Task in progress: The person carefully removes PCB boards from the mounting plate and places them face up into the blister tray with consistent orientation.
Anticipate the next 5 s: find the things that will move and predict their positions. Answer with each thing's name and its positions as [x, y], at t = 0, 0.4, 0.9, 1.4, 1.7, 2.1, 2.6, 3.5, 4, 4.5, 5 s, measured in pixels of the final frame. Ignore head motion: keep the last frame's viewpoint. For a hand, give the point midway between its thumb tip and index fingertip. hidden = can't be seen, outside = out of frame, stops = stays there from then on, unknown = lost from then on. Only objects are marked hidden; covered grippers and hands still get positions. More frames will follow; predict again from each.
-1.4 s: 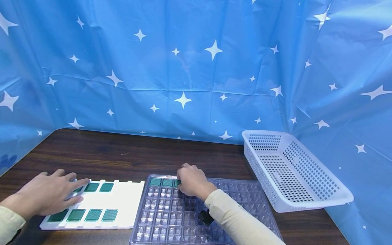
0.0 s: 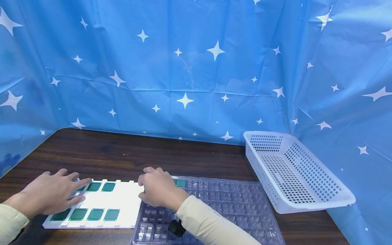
small green square PCB board: [111, 215] [111, 215] [111, 215] [111, 215] [111, 215] [111, 215] [111, 214] [110, 214] [111, 213] [114, 212] [128, 205]
right hand: [136, 183] [131, 186] [121, 194] [114, 198] [111, 202] [112, 206] [113, 208] [116, 208] [116, 208] [121, 205] [131, 200]

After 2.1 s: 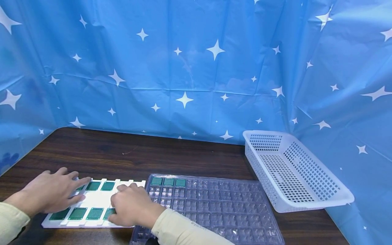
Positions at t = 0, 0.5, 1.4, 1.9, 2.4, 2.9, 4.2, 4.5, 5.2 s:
small green square PCB board: [110, 214] [110, 214] [109, 214] [110, 212] [114, 211] [128, 205] [153, 197] [158, 194] [170, 189]
right hand: [111, 205] [113, 207] [115, 207] [116, 207] [121, 205] [131, 200] [152, 194] [154, 191] [165, 187]

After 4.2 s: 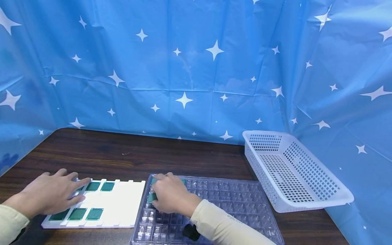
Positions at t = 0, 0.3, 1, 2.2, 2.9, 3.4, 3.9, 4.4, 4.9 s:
small green square PCB board: [153, 197] [157, 195] [170, 189] [182, 186] [190, 183] stops
right hand: [151, 195] [154, 192] [164, 187] [174, 184] [182, 179] stops

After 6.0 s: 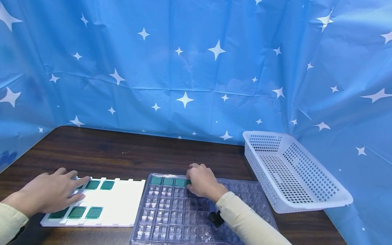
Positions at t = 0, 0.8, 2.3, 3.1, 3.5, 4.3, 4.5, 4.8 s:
right hand: [178, 176] [155, 177] [127, 183] [122, 183] [120, 183] [113, 182] [112, 181] [108, 180]

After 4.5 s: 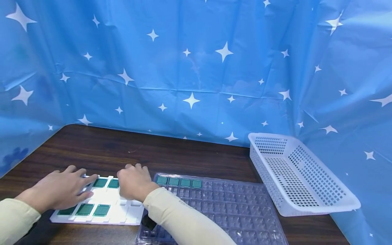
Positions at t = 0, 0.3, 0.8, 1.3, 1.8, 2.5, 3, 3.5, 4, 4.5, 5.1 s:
small green square PCB board: [114, 184] [114, 184] [112, 183] [112, 183] [111, 183] [115, 183] [121, 182] [125, 181] [129, 181] [131, 181] [140, 183]
right hand: [119, 179] [115, 178] [112, 178] [112, 180] [111, 179] [116, 179] [121, 178] [124, 177] [128, 177] [130, 177] [137, 179]

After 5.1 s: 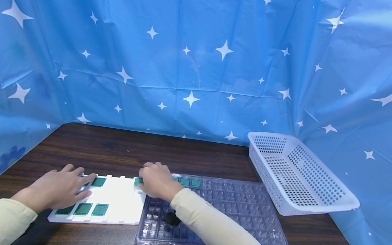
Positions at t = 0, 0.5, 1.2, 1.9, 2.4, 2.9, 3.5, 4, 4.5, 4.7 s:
small green square PCB board: [138, 182] [144, 181] [153, 182] [162, 180] [170, 181] [180, 181] [192, 180] [199, 180] [205, 180] [206, 180]
right hand: [136, 178] [140, 178] [148, 176] [155, 175] [162, 176] [171, 177] [180, 175] [187, 174] [192, 175] [194, 175]

